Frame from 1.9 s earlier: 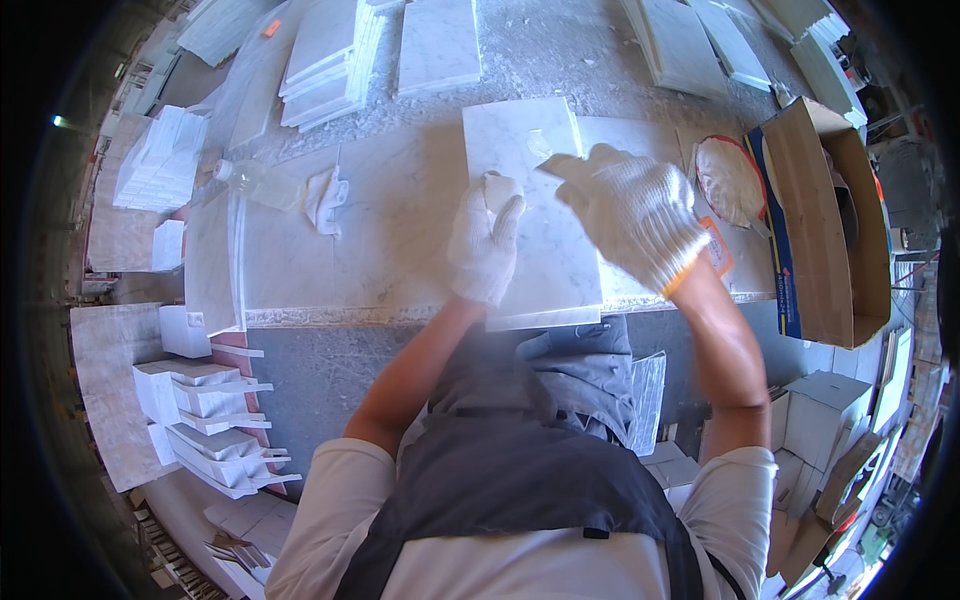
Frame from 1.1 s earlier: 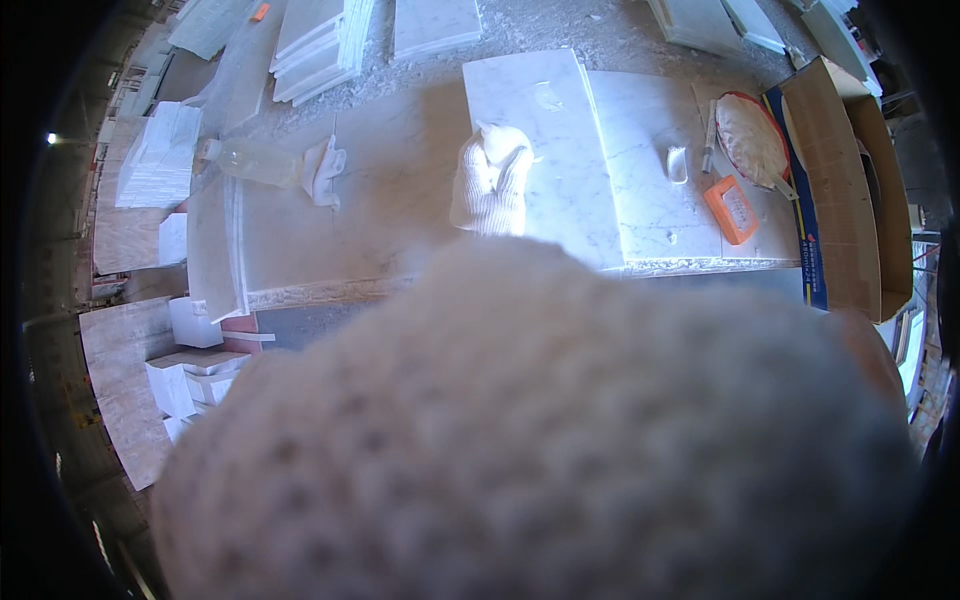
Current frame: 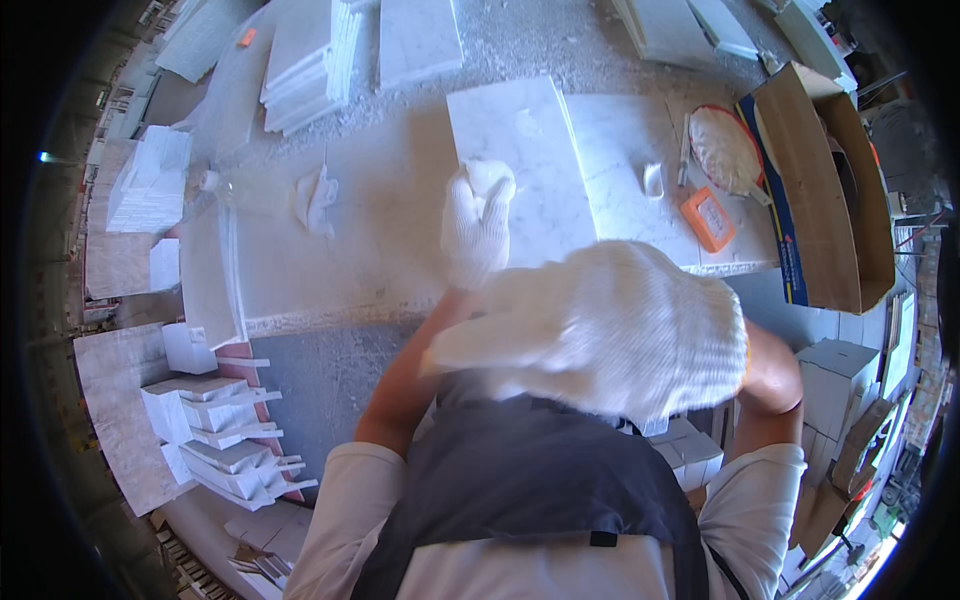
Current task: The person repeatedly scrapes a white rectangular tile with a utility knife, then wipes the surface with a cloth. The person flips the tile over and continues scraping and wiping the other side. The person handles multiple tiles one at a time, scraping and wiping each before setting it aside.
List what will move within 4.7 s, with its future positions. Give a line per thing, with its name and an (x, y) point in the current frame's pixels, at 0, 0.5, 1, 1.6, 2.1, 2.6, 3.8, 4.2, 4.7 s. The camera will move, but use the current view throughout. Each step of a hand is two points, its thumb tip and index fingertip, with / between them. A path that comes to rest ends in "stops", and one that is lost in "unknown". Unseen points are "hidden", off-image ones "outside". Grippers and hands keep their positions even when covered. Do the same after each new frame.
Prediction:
small white squeeze bottle with nozzle: (487, 178) (472, 148) (472, 126) (479, 123) stops
flat metal utility knife blade: (432, 361) (534, 221) (523, 207) stops
left hand: (506, 182)/(481, 170) (482, 160)/(463, 130) (463, 137)/(467, 110) (462, 132)/(471, 106) (461, 134)/(475, 108) stops
right hand: (518, 394)/(477, 360) (552, 258)/(551, 223) (535, 246)/(541, 210) stops

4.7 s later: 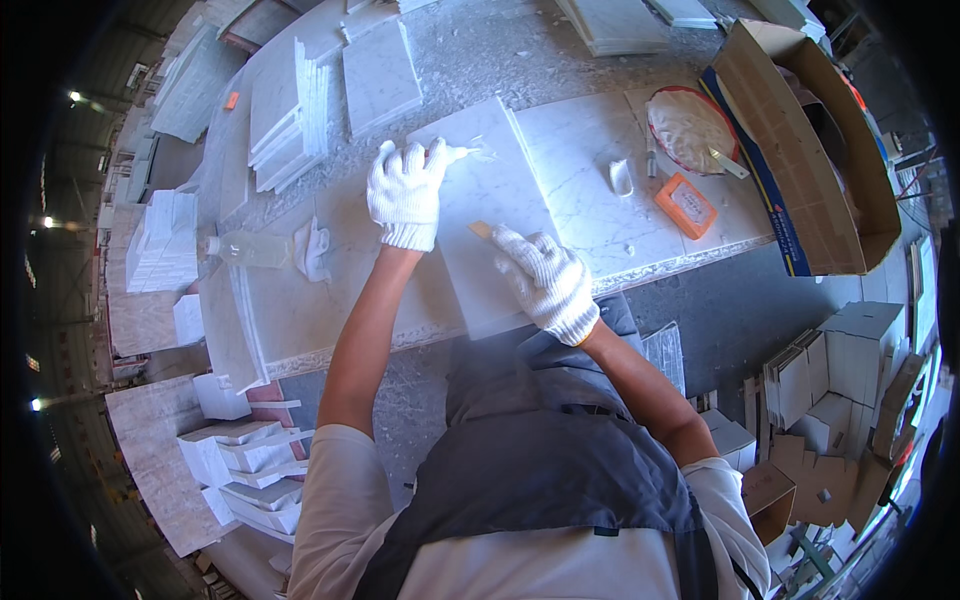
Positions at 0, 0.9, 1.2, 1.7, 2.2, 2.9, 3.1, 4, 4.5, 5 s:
small white squeeze bottle with nozzle: (446, 156) (421, 185) (456, 197) (447, 198) (440, 199) (451, 202) stops
flat metal utility knife blade: (483, 231) (687, 156) (681, 146) (672, 144) (614, 168) (510, 171) (525, 165) (505, 187) (501, 171) (501, 174)
left hand: (428, 167)/(438, 143) (441, 192)/(411, 177) (474, 207)/(444, 189) (467, 204)/(439, 192) (460, 201)/(436, 191) (472, 211)/(437, 190) stops
right hand: (506, 266)/(501, 234) (693, 185)/(698, 162) (692, 159)/(692, 147) (684, 155)/(679, 149) (634, 180)/(629, 166) (526, 191)/(522, 168) (543, 186)/(542, 161) (521, 216)/(517, 188) (511, 198)/(509, 172) (519, 201)/(512, 175)

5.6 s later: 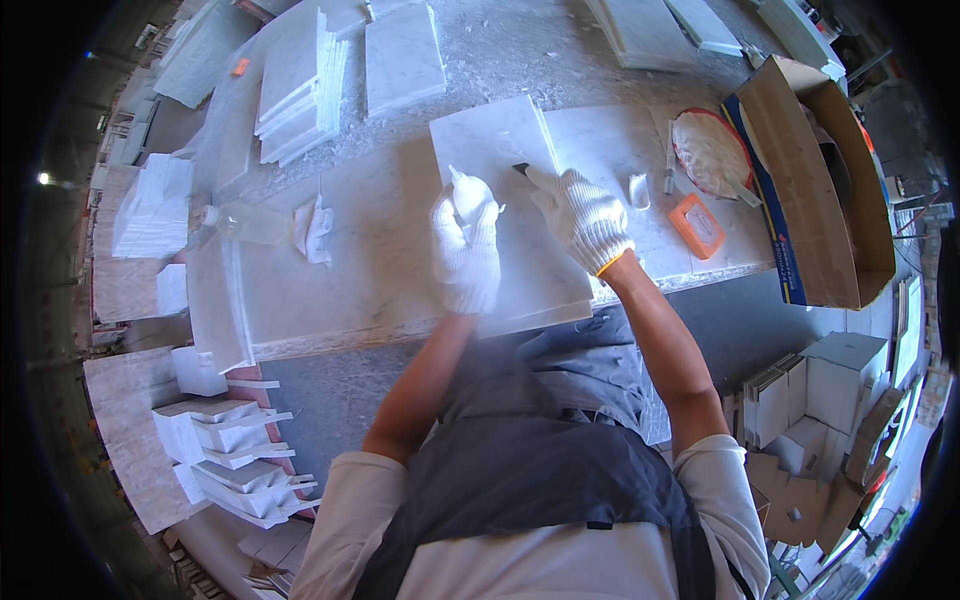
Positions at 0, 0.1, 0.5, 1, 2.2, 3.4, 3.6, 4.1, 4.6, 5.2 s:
small white squeeze bottle with nozzle: (468, 195) (468, 195) (472, 186) (471, 174) (478, 172) (459, 171) (397, 187) (397, 227) stops
flat metal utility knife blade: (523, 169) (529, 179) (522, 192) (507, 217) (506, 217) (555, 220) (655, 216) (706, 182) (697, 174) (669, 178)
left hand: (490, 205)/(457, 181) (488, 205)/(455, 181) (482, 199)/(456, 174) (460, 187)/(462, 158) (456, 184)/(472, 157) (448, 183)/(442, 156) (412, 199)/(384, 180) (413, 228)/(388, 217) stops
right hand: (539, 199)/(532, 171) (543, 208)/(538, 182) (540, 238)/(537, 202) (522, 259)/(522, 222) (523, 260)/(521, 223) (555, 254)/(568, 216) (656, 249)/(669, 223) (714, 199)/(719, 180) (702, 184)/(701, 172) (676, 194)/(674, 175)

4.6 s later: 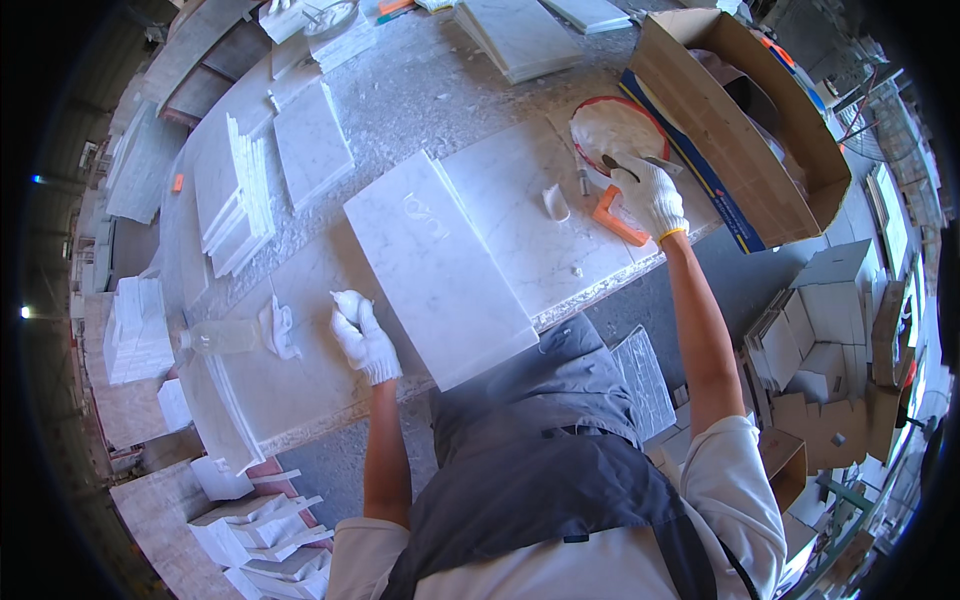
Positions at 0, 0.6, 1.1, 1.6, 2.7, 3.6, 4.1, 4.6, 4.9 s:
flat metal utility knife blade: (612, 163) (580, 180) (458, 270) (490, 280) (443, 273) (441, 272) (443, 280) (492, 290) (509, 268)
left hand: (364, 303)/(338, 300) (365, 301)/(342, 298) (368, 299)/(346, 296) (369, 303)/(347, 304) (354, 297)/(335, 293) (367, 283)/(343, 277) (359, 301)/(343, 296) (373, 300)/(349, 303) (375, 298)/(353, 299)
right hand: (618, 171)/(616, 160) (592, 193)/(585, 174) (486, 282)/(463, 262) (482, 301)/(470, 272) (461, 293)/(451, 260) (458, 290)/(448, 257) (465, 297)/(451, 267) (485, 294)/(476, 263) (519, 287)/(515, 251)

